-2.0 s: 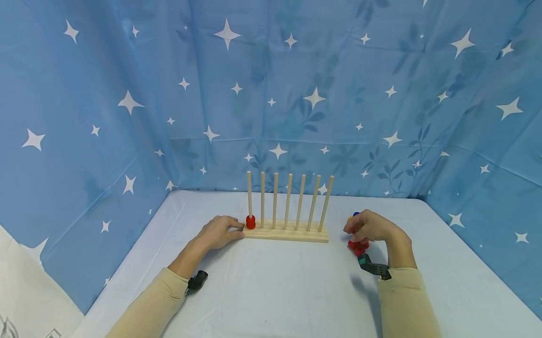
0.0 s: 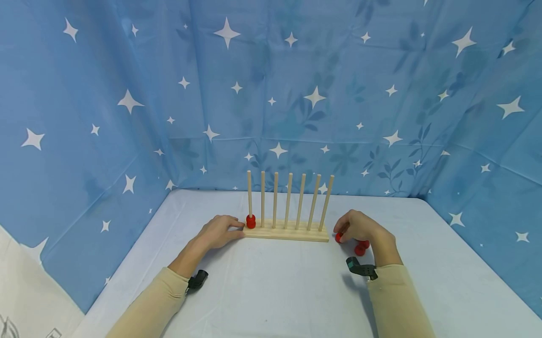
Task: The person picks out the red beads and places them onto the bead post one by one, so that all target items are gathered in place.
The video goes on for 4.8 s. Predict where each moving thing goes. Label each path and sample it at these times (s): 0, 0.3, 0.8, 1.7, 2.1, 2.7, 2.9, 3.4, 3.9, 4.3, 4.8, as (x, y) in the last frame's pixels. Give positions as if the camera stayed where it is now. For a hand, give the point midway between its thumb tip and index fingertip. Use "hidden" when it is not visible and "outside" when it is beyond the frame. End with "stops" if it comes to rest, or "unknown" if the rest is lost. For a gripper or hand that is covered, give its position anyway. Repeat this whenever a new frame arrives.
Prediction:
red bead: (340, 238) (340, 239) (338, 229) (342, 208) (344, 198) (348, 186) (347, 185) (348, 182) (345, 180) (341, 175) (335, 172)
right hand: (344, 240) (343, 241) (341, 232) (343, 209) (348, 197) (352, 185) (351, 184) (351, 181) (348, 179) (344, 174) (338, 170)

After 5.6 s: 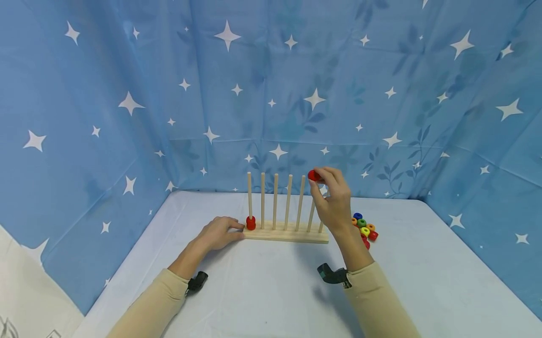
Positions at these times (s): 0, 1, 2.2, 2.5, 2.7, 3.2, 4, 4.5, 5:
red bead: (314, 176) (289, 179) (265, 172) (260, 173) (257, 173) (253, 174) (247, 176) (249, 175) (250, 172)
right hand: (316, 175) (292, 179) (266, 173) (261, 174) (258, 174) (253, 173) (248, 176) (249, 175) (250, 172)

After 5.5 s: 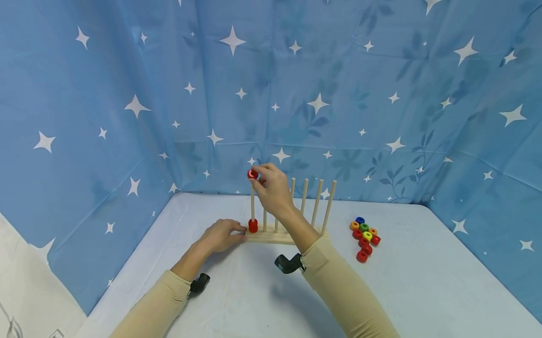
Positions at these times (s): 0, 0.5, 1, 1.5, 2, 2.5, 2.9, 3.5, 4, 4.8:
red bead: (252, 174) (253, 173) (253, 173) (252, 174) (252, 174) (252, 176) (253, 218) stops
right hand: (253, 174) (253, 174) (253, 173) (253, 174) (253, 174) (253, 175) (253, 175) (260, 177) (267, 183) (273, 191)

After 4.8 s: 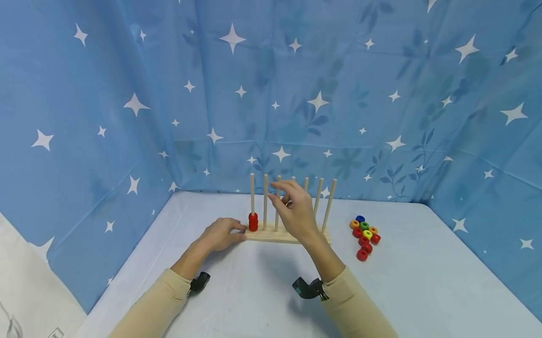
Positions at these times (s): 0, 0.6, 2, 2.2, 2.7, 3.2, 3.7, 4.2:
right hand: (273, 190) (289, 185) (334, 174) (340, 175) (353, 175) (363, 177) (370, 180) (378, 186)

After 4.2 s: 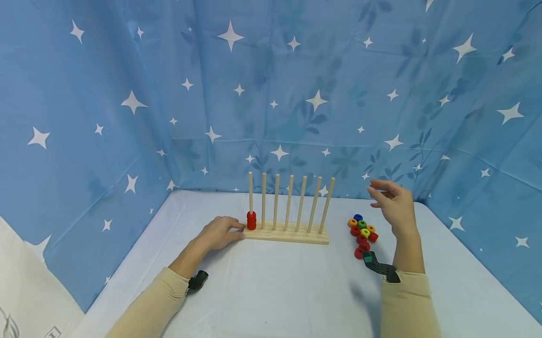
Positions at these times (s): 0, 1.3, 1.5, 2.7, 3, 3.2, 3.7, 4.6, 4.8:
right hand: (376, 185) (377, 201) (376, 206) (378, 228) (377, 234) stops

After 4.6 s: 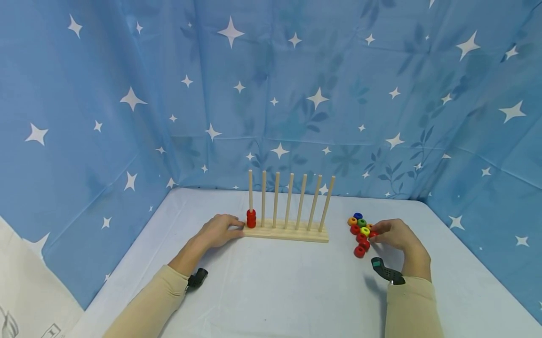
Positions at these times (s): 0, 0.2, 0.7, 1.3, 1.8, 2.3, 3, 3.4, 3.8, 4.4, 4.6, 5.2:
red bead: (373, 235) (375, 232) (378, 226) (367, 210) (368, 196) (368, 189) (360, 176) (352, 174) (340, 174) (324, 175) (318, 176) (302, 179)
right hand: (377, 236) (380, 234) (382, 227) (369, 210) (369, 196) (370, 188) (363, 175) (355, 174) (343, 174) (325, 174) (319, 176) (303, 179)

